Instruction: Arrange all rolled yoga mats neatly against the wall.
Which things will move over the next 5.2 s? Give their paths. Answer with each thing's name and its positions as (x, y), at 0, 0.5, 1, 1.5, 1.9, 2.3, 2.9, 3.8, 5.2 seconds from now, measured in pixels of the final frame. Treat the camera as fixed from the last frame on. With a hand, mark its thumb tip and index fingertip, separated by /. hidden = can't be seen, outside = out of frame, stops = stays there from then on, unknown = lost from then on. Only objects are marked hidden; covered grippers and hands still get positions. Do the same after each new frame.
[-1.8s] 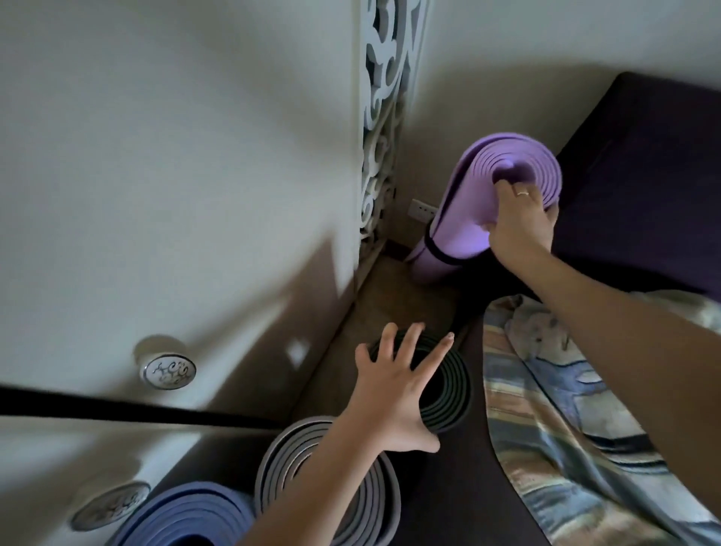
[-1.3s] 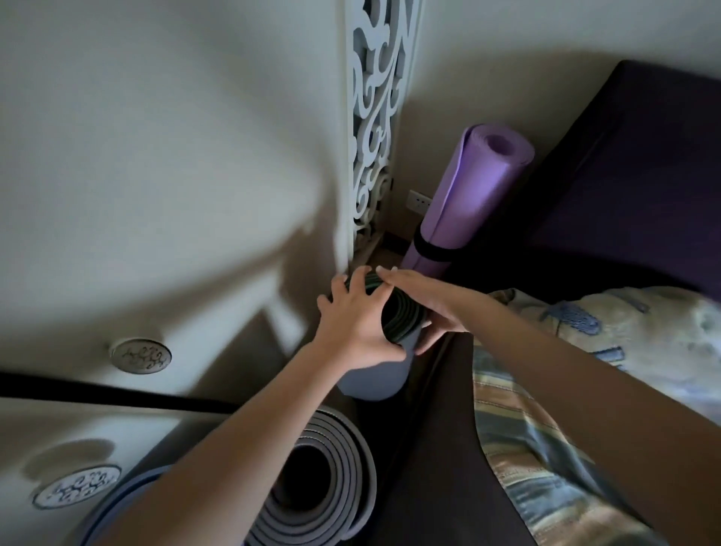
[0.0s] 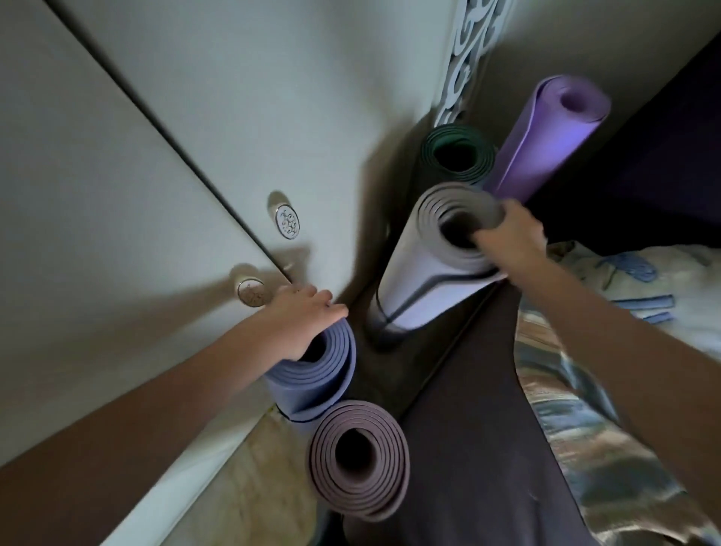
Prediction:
gray rolled yoga mat: (434, 259) (432, 278) (512, 224) (512, 224) (512, 224) (512, 224) (512, 224) (512, 224) (557, 131)
blue rolled yoga mat: (312, 366) (326, 361) (324, 334) (325, 333) (396, 238) (435, 226) (471, 164) (455, 110) (496, 117)
pink rolled yoga mat: (358, 459) (358, 459) (358, 459) (343, 415) (423, 318) (463, 293) (484, 247) (520, 201) (520, 201)
left hand: (302, 333)/(343, 308) (314, 290)/(341, 276) (323, 280)/(350, 267) (329, 296)/(347, 267) (369, 199)/(384, 165) (397, 223)/(405, 190) (406, 200)/(423, 174) (490, 161)/(479, 129) (474, 154)/(459, 136)
right hand: (474, 232)/(492, 209) (465, 267)/(466, 224) (396, 310)/(404, 277) (359, 387)/(356, 308) (449, 291)/(453, 231) (488, 268)/(483, 234) (502, 237)/(502, 201) (507, 150)/(522, 129) (536, 137)/(590, 114)

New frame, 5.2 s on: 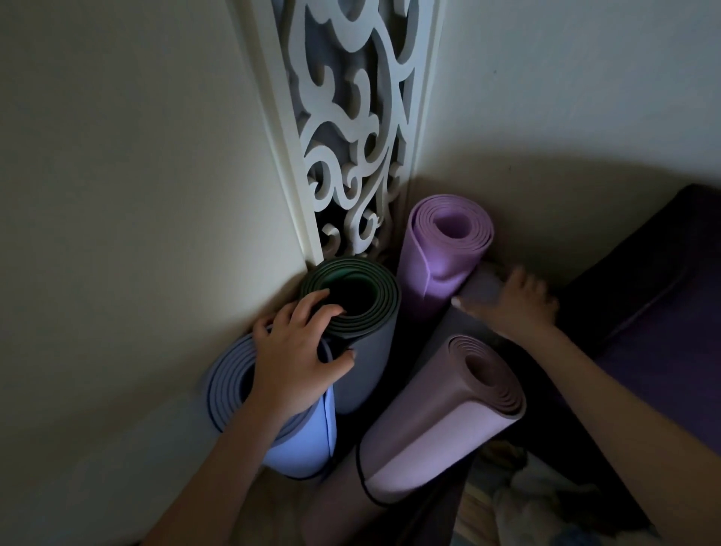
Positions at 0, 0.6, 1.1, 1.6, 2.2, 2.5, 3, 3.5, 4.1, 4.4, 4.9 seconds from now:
dark green rolled yoga mat: (358, 326) (367, 325) (378, 327) (371, 322) (371, 332) (393, 337) (406, 305) (370, 299) stops
gray rolled yoga mat: (473, 310) (489, 262) (478, 260) (503, 257) stops
blue rolled yoga mat: (276, 405) (292, 408) (308, 410) (303, 408) (290, 430) (290, 430) (290, 430) (276, 437) (364, 377) (349, 368) (281, 354)
pink rolled yoga mat: (417, 433) (417, 433) (417, 433) (417, 431) (473, 345) (481, 348) (483, 353) (463, 353) (477, 351) (471, 351) (437, 343)
left hand: (352, 349)/(341, 315) (360, 349)/(348, 314) (372, 356)/(357, 318) (372, 347)/(350, 307) (364, 359)/(357, 307) (377, 366)/(373, 317) (379, 330)/(395, 270) (338, 406)/(274, 405) (349, 383)/(368, 372) (345, 417)/(360, 366) (345, 394)/(336, 350)
right hand: (455, 305)/(520, 276) (473, 296)/(491, 260) (463, 290)/(489, 253) (441, 381)/(470, 341) (438, 349)/(459, 303) (430, 366)/(433, 283) (431, 362)/(439, 285) (402, 317)/(407, 263) (429, 322)/(450, 293) (392, 320)/(415, 291) (344, 299)/(353, 292)

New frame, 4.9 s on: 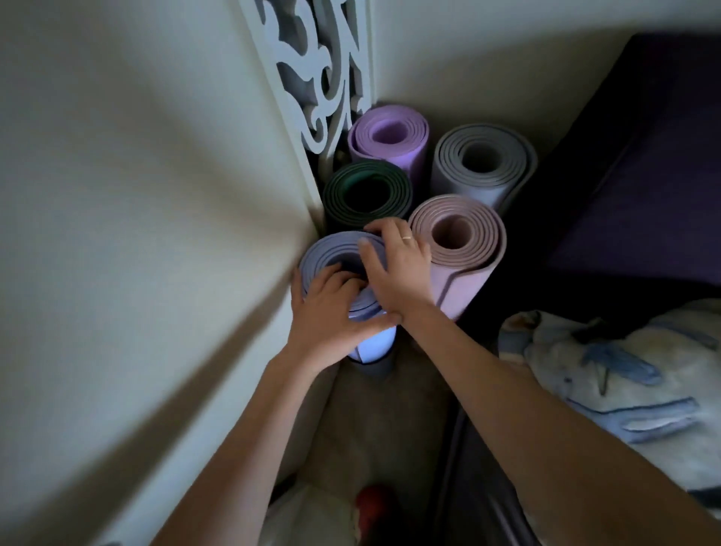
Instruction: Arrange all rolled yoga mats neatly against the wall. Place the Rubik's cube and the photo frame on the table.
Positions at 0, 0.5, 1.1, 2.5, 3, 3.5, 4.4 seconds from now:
blue rolled yoga mat: (351, 287) (349, 280) (364, 314) (389, 257) (389, 257) hidden hidden
pink rolled yoga mat: (456, 248) (471, 241) (468, 260) hidden hidden hidden hidden
left hand: (396, 314)/(367, 287) (367, 324)/(359, 276) (375, 370)/(365, 288) outside outside outside unknown
right hand: (365, 237)/(365, 231) (456, 254)/(470, 224) (456, 286)/(466, 218) outside outside outside unknown

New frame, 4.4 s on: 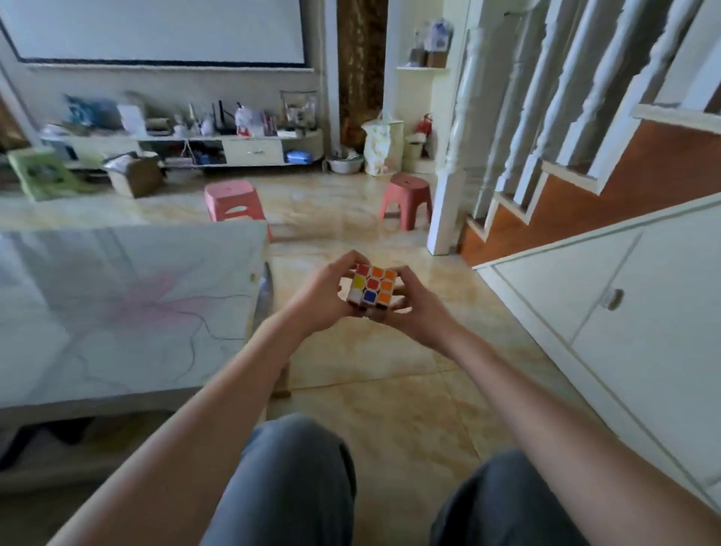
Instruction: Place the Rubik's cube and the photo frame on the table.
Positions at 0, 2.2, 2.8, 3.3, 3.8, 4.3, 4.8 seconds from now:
Rubik's cube: (372, 287) (116, 427) hidden hidden hidden hidden hidden
wooden photo frame: (281, 381) (281, 381) (281, 381) (281, 381) (282, 375) (322, 388) (326, 373)
left hand: (369, 316)/(368, 274) (140, 443)/(145, 437) (228, 319)/(240, 304) (302, 389)/(296, 372) (298, 393)/(288, 374) (313, 399)/(293, 387) (320, 364)/(307, 375)
right hand: (365, 312)/(380, 279) (132, 440)/(131, 426) (234, 317)/(225, 315) (314, 367)/(311, 361) (307, 385)/(307, 385) (339, 388)/(343, 395) (340, 361)/(347, 361)

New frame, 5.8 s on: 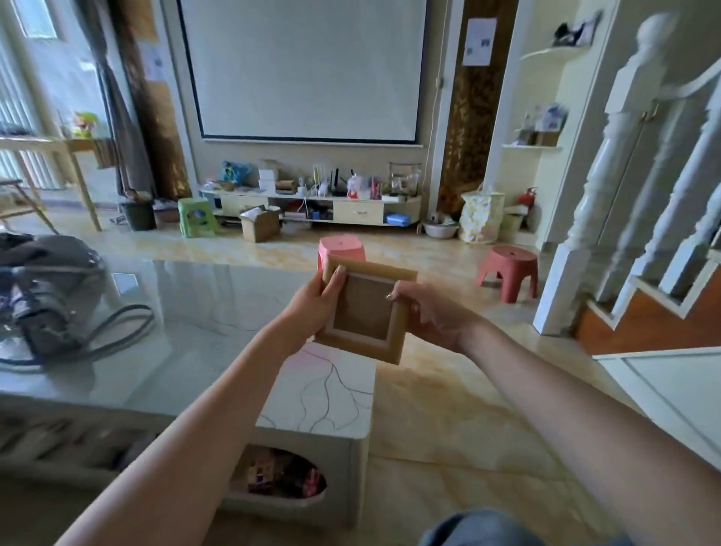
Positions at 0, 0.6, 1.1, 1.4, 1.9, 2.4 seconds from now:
wooden photo frame: (365, 307) (332, 278) (345, 275) stops
left hand: (341, 264)/(346, 270) (312, 257)/(318, 270) (357, 283)/(323, 271) (366, 287)/(329, 263) stops
right hand: (387, 299)/(389, 299) (335, 260)/(332, 265) (346, 266)/(344, 270) (373, 259)/(359, 269) (358, 283)/(354, 275) (368, 281)/(364, 281)

